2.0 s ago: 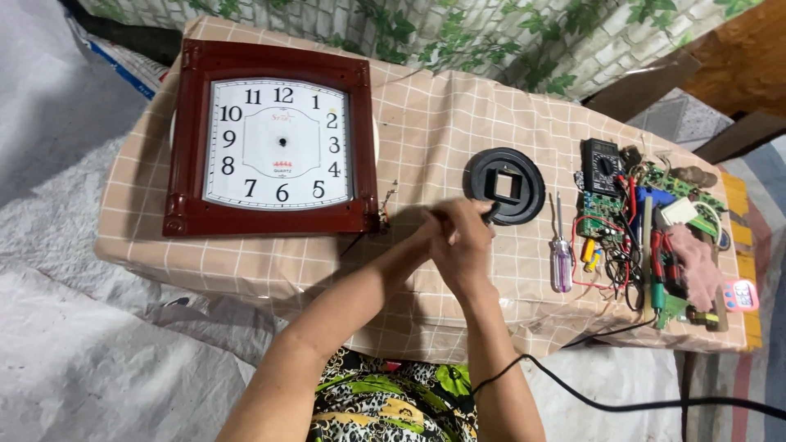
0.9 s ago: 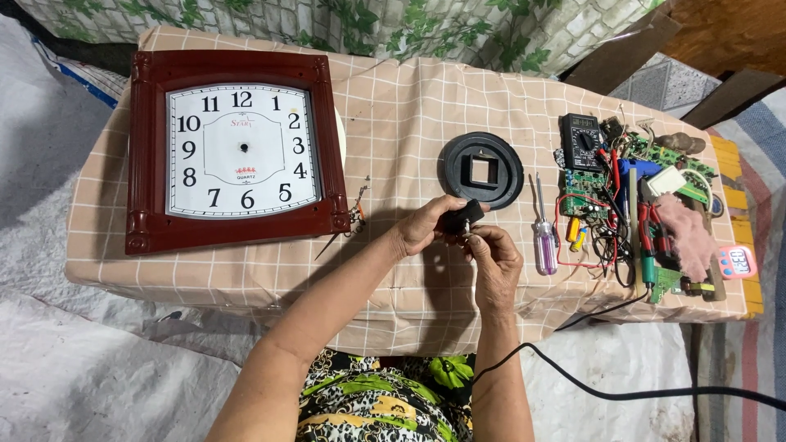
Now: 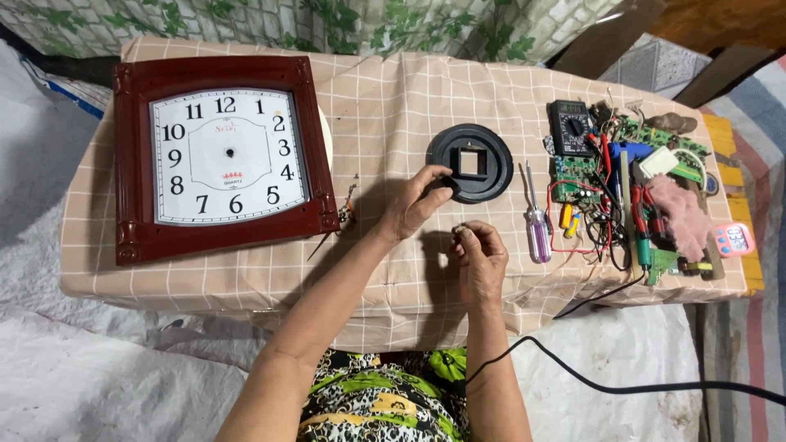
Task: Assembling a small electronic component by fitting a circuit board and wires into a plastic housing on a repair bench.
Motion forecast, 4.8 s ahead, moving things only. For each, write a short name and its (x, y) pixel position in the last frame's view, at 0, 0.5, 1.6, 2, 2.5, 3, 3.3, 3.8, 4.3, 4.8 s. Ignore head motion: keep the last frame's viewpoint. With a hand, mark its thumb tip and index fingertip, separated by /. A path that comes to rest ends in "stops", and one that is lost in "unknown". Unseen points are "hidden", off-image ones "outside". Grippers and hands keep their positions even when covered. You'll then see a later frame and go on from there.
small black square clock movement: (440, 187) (443, 198) (461, 207) (459, 205) (462, 207) (467, 213) (465, 220) (464, 222) (453, 202) (440, 190)
left hand: (449, 194)/(451, 176) (451, 189)/(461, 184) (463, 202)/(466, 187) (461, 197)/(466, 185) (466, 204)/(466, 185) (463, 222)/(468, 184) (462, 211)/(470, 186) (459, 221)/(467, 196) (449, 202)/(452, 180) (436, 193)/(436, 167)
right hand: (465, 231)/(466, 230) (460, 232)/(464, 229) (450, 217)/(450, 219) (451, 212)/(455, 210) (452, 213)/(452, 219) (461, 216)/(462, 220) (469, 224)/(469, 227) (467, 225)/(467, 225) (466, 225)/(473, 221) (446, 231)/(449, 224)

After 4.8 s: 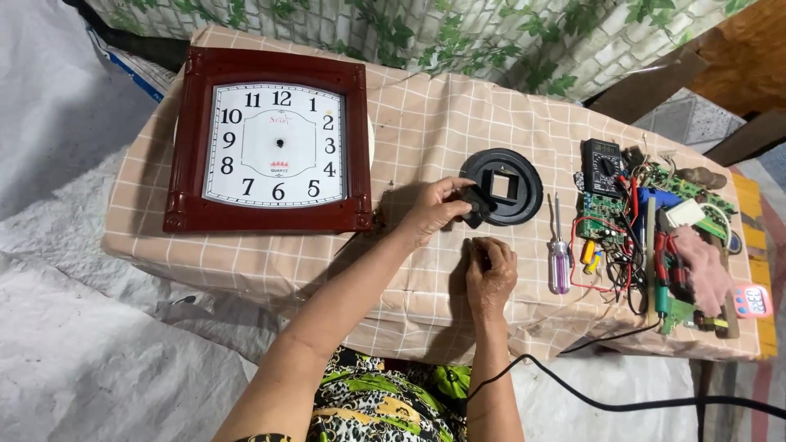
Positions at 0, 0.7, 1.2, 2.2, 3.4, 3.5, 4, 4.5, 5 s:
small black square clock movement: (474, 205) (470, 211) (455, 235) (516, 216) (516, 188) (514, 188) (512, 183) (504, 184) (478, 185)
left hand: (471, 208)/(474, 183) (462, 211)/(460, 185) (455, 236)/(451, 207) (513, 230)/(507, 209) (515, 206)/(515, 173) (514, 206)/(514, 173) (512, 198)/(512, 167) (503, 201)/(508, 166) (476, 207)/(482, 168)
right hand: (472, 246)/(477, 240) (472, 248)/(479, 238) (485, 250)/(490, 239) (521, 253)/(513, 243) (537, 256)/(531, 248) (536, 255)/(530, 248) (534, 254)/(528, 247) (516, 252)/(523, 240) (515, 218)/(517, 213)

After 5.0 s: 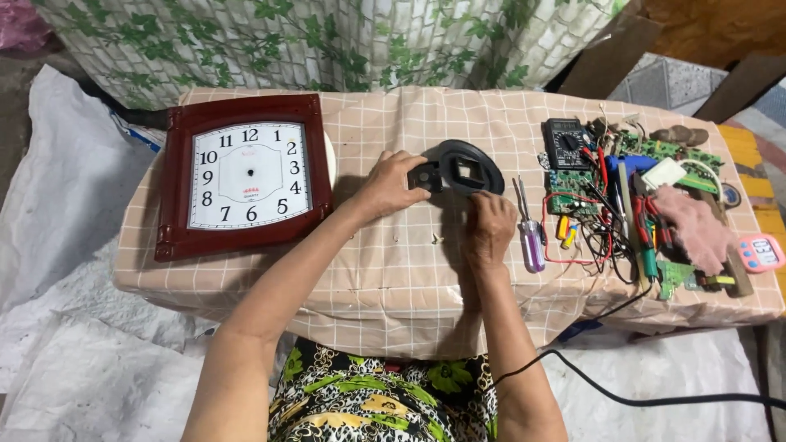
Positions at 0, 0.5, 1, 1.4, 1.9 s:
small black square clock movement: (425, 178) (424, 178) (447, 192) stops
round black plastic housing with square opening: (464, 171) (452, 193) (447, 198) stops
left hand: (427, 198)/(427, 162) (425, 200)/(425, 157) (446, 210)/(443, 178) (451, 206)/(431, 178) (437, 205)/(430, 204)
right hand: (470, 203)/(469, 198) (482, 209)/(482, 210) (468, 220)/(486, 206) stops

